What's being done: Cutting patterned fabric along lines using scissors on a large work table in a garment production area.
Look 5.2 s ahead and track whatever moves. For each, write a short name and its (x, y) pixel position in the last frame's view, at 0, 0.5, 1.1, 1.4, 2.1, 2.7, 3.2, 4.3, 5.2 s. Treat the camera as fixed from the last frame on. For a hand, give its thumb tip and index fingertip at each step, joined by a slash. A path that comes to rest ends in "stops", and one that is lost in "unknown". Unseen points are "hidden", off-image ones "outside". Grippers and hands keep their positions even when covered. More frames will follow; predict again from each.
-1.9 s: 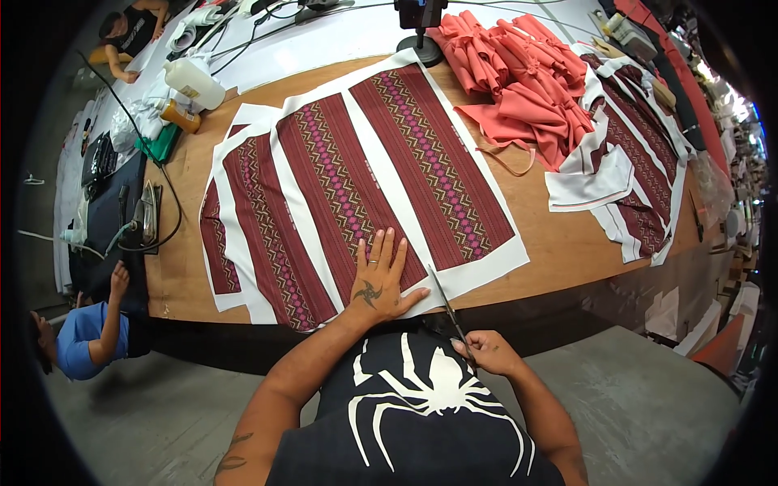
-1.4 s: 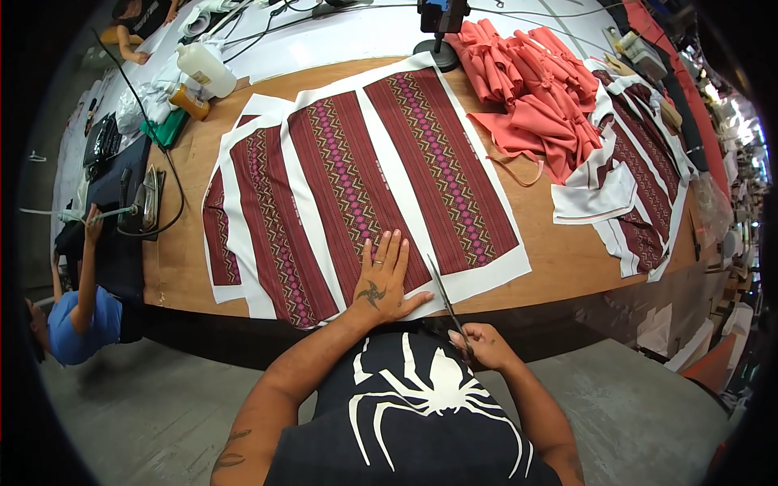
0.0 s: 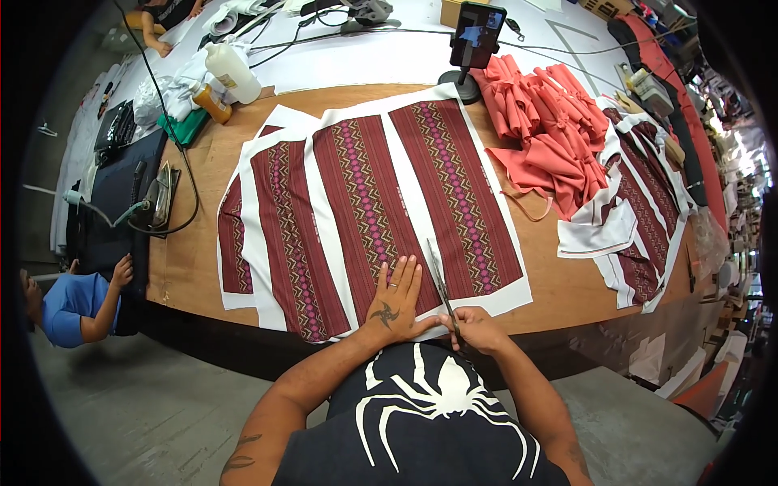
large metal scissors: (446, 301) (441, 278) (432, 263) (429, 250) (423, 231) (416, 209) (413, 188) (404, 159) (397, 140)
right hand: (440, 316)/(450, 332) (437, 291)/(447, 310) (424, 272)/(434, 293) (425, 263)/(436, 285) (421, 245)/(435, 265) (411, 215)/(425, 239) (407, 195)/(422, 217) (396, 161)/(410, 182) (386, 145)/(396, 161)

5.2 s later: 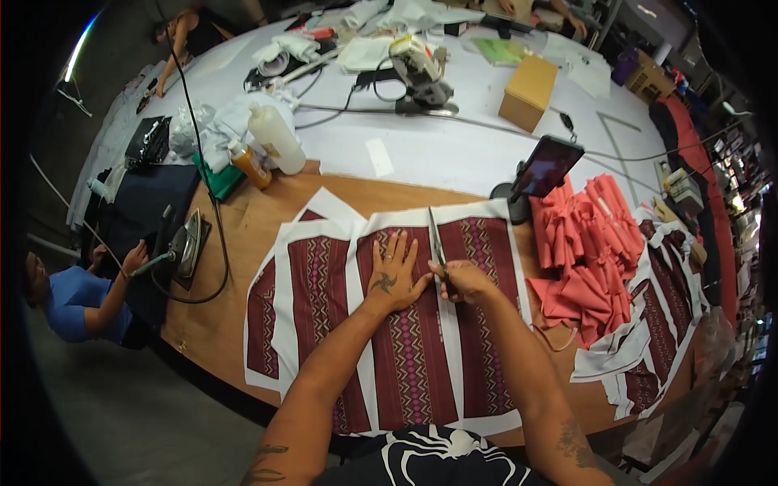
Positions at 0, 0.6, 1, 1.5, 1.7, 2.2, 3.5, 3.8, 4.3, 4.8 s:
large metal scissors: (441, 259) (554, 390) (528, 346) (536, 340) (548, 334) (515, 377) (519, 380) (514, 370) (527, 379) (480, 436)
maroon patterned fabric sheet with white borders: (404, 326) (404, 326) (404, 335) (424, 330) (431, 329) (433, 333) (421, 318) (433, 333) stops
single maroon patterned fabric panel: (485, 311) (485, 311) (485, 311) (485, 311) (506, 316) (545, 338) stops
left hand: (429, 277)/(414, 241) (432, 337)/(423, 314) (441, 334)/(432, 324) (462, 322)/(456, 318) (479, 316)/(473, 311) (394, 374)/(381, 362) (432, 210)/(427, 199) (404, 341)/(393, 313) (410, 389)/(389, 356) (430, 410)/(420, 376)
right hand: (430, 263)/(437, 279) (541, 414)/(544, 417) (521, 376)/(532, 374) (534, 370)/(539, 367) (552, 365)/(556, 361) (514, 400)/(520, 392) (510, 410)/(520, 407) (508, 401)/(516, 399) (525, 403)/(532, 402) (477, 459)/(487, 463)

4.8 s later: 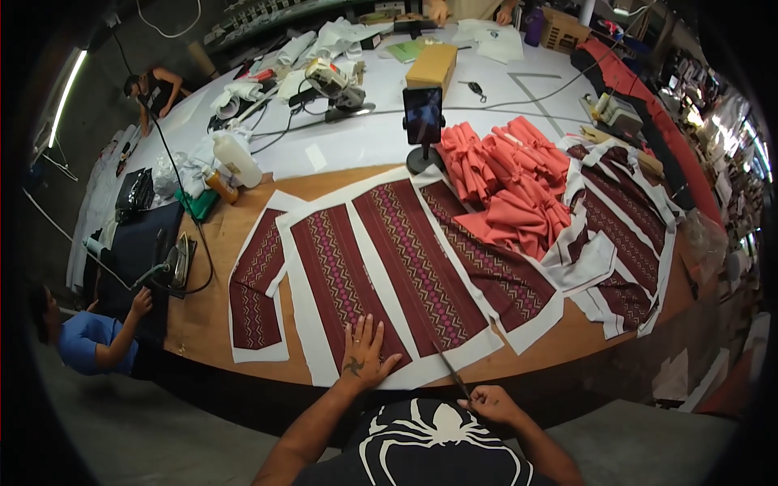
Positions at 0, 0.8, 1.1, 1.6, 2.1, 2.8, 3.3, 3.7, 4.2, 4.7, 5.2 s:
large metal scissors: (457, 378) (476, 412) (470, 410) (438, 402) (440, 402) (435, 394) (430, 383) (427, 375) (420, 362) (413, 345) (409, 335)
right hand: (460, 403)/(474, 408) (482, 434)/(490, 445) (477, 435)/(485, 445) (441, 429)/(457, 434) (442, 432)/(462, 439) (435, 419)/(449, 430) (428, 405)/(444, 416) (425, 395)/(439, 408) (417, 380)/(431, 393) (408, 360)/(422, 374) (405, 349)/(424, 366)

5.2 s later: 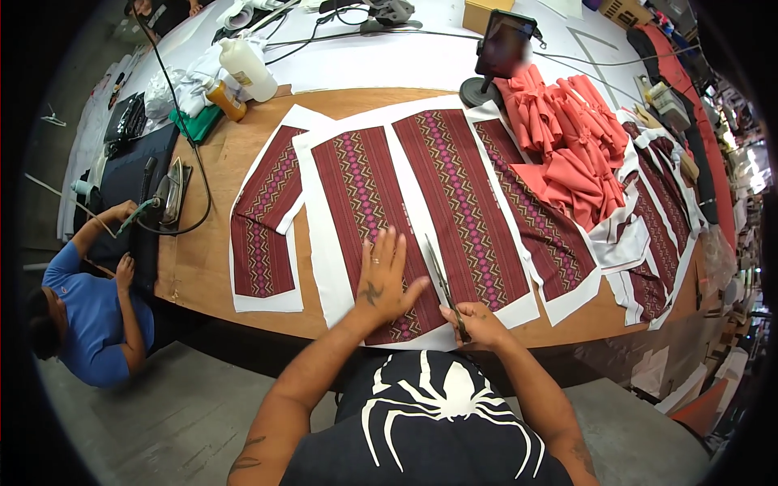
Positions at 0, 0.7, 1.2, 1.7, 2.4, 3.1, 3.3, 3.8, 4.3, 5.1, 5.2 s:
large metal scissors: (446, 292) (436, 267) (429, 246) (426, 229) (415, 202) (408, 183) (406, 173) (403, 165) (399, 157) (495, 249) (537, 279)
left hand: (425, 283)/(401, 239) (410, 247)/(389, 206) (411, 249)/(387, 208) (397, 199)/(378, 165) unknown
right hand: (441, 308)/(458, 328) (434, 289)/(449, 308) (426, 270)/(446, 289) (423, 250)/(438, 271) (411, 224)/(427, 243) (404, 203)/(421, 220) (405, 190)/(420, 210) (401, 182)/(416, 201) (396, 169)/(410, 188) (488, 272)/(502, 277) (528, 303)/(536, 306)

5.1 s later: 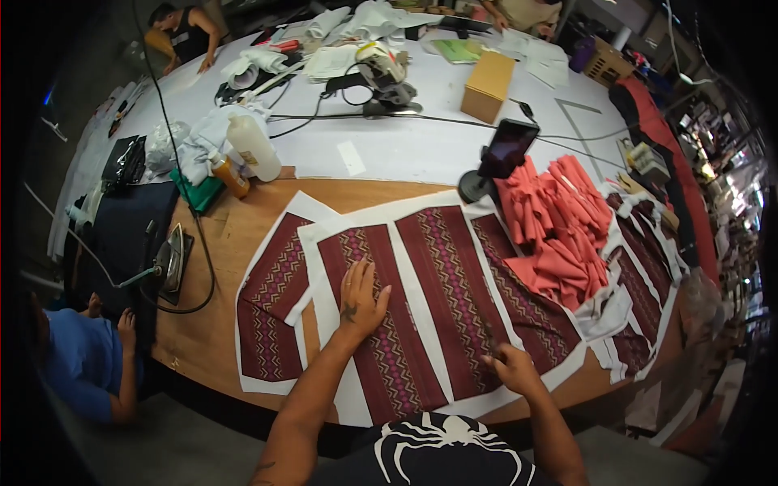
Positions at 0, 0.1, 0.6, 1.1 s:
large metal scissors: (491, 340) (528, 362) (590, 349) (591, 346)
maroon patterned fabric sheet with white borders: (425, 309) (425, 309) (425, 309) (439, 301)
left hand: (388, 291)/(374, 266) (402, 320)/(391, 297) (470, 413)/(469, 395) (482, 402)/(483, 398)
right hand: (484, 359)/(496, 362) (520, 381)/(527, 382) (579, 376)/(584, 382) (561, 380)/(559, 382)

